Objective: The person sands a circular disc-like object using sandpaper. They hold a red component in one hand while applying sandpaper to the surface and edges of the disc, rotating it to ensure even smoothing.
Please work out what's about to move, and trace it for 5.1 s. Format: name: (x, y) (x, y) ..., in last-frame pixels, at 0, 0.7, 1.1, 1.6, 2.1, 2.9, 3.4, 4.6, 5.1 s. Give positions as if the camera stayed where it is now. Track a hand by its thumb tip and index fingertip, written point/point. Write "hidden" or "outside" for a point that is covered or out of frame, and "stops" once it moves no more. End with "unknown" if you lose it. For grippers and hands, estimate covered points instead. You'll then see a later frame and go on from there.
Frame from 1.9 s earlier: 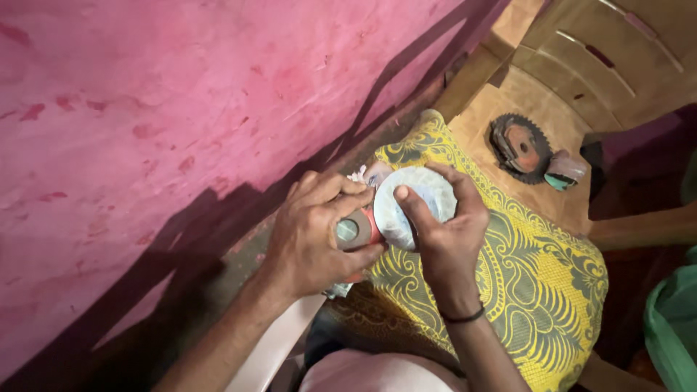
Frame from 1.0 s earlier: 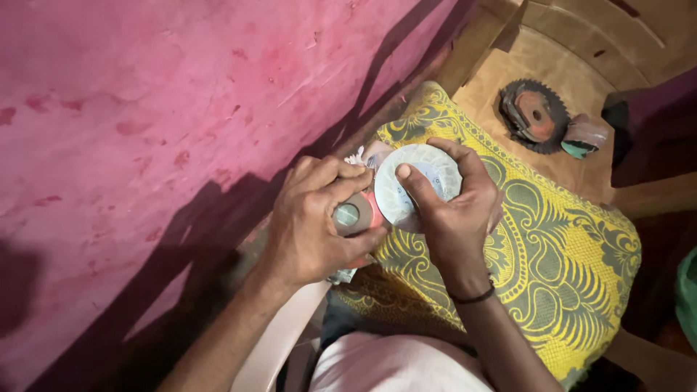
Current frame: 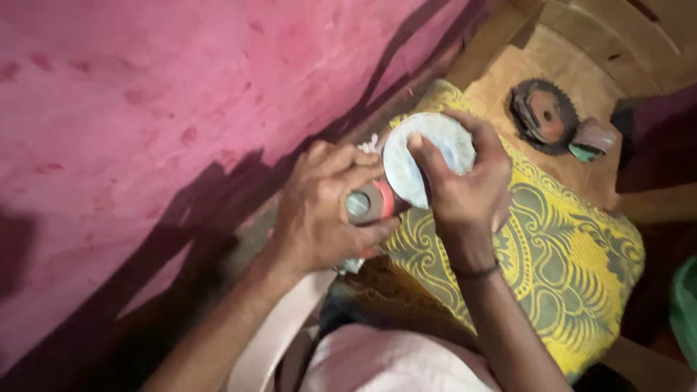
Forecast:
pale blue-white round disc: (428, 159) (428, 167) (461, 158) (439, 192) (429, 174) (432, 197) (425, 174) (420, 168) (432, 187)
left hand: (390, 229)/(378, 172) (389, 228)/(380, 171) (390, 231)/(382, 173) (388, 237)/(381, 174) (388, 238)/(382, 183) (391, 233)/(384, 175) (391, 232)/(379, 183) (390, 235)/(381, 186) (393, 226)/(385, 179)
right hand: (416, 150)/(442, 129) (418, 153)/(447, 132) (465, 130)/(474, 114) (425, 177)/(443, 149) (417, 168)/(438, 144) (412, 154)/(435, 128) (414, 165)/(435, 143) (412, 165)/(433, 145) (417, 152)/(442, 131)

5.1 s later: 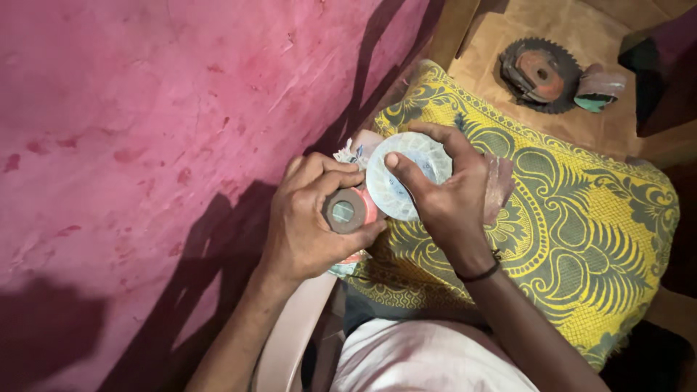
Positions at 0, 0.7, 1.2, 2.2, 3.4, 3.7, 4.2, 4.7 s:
pale blue-white round disc: (408, 175) (409, 175) (404, 163) (411, 173) (399, 153) (398, 148) (407, 172) (476, 147)
right hand: (384, 144)/(406, 117) (388, 149)/(410, 121) (389, 151)/(409, 125) (388, 142)/(407, 118) (384, 142)/(405, 119) (386, 145)/(407, 122) (387, 143)/(407, 118) (484, 127)/(481, 114)

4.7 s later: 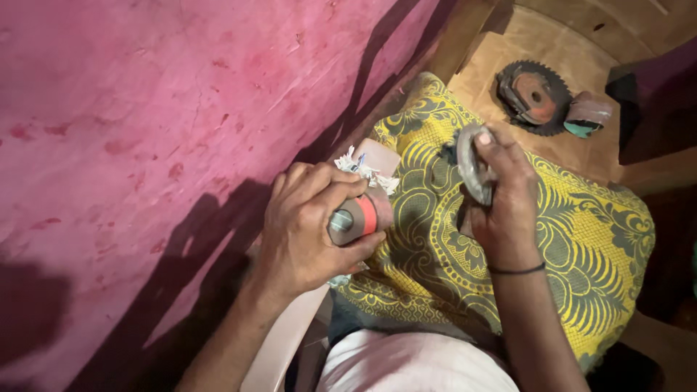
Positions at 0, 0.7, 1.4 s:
pale blue-white round disc: (475, 163) (430, 190) (430, 193)
left hand: (376, 239)/(361, 188) (375, 245)/(366, 194) (385, 250)/(372, 191)
right hand: (485, 145)/(482, 132) (417, 174)/(428, 148) (414, 176)/(430, 151)

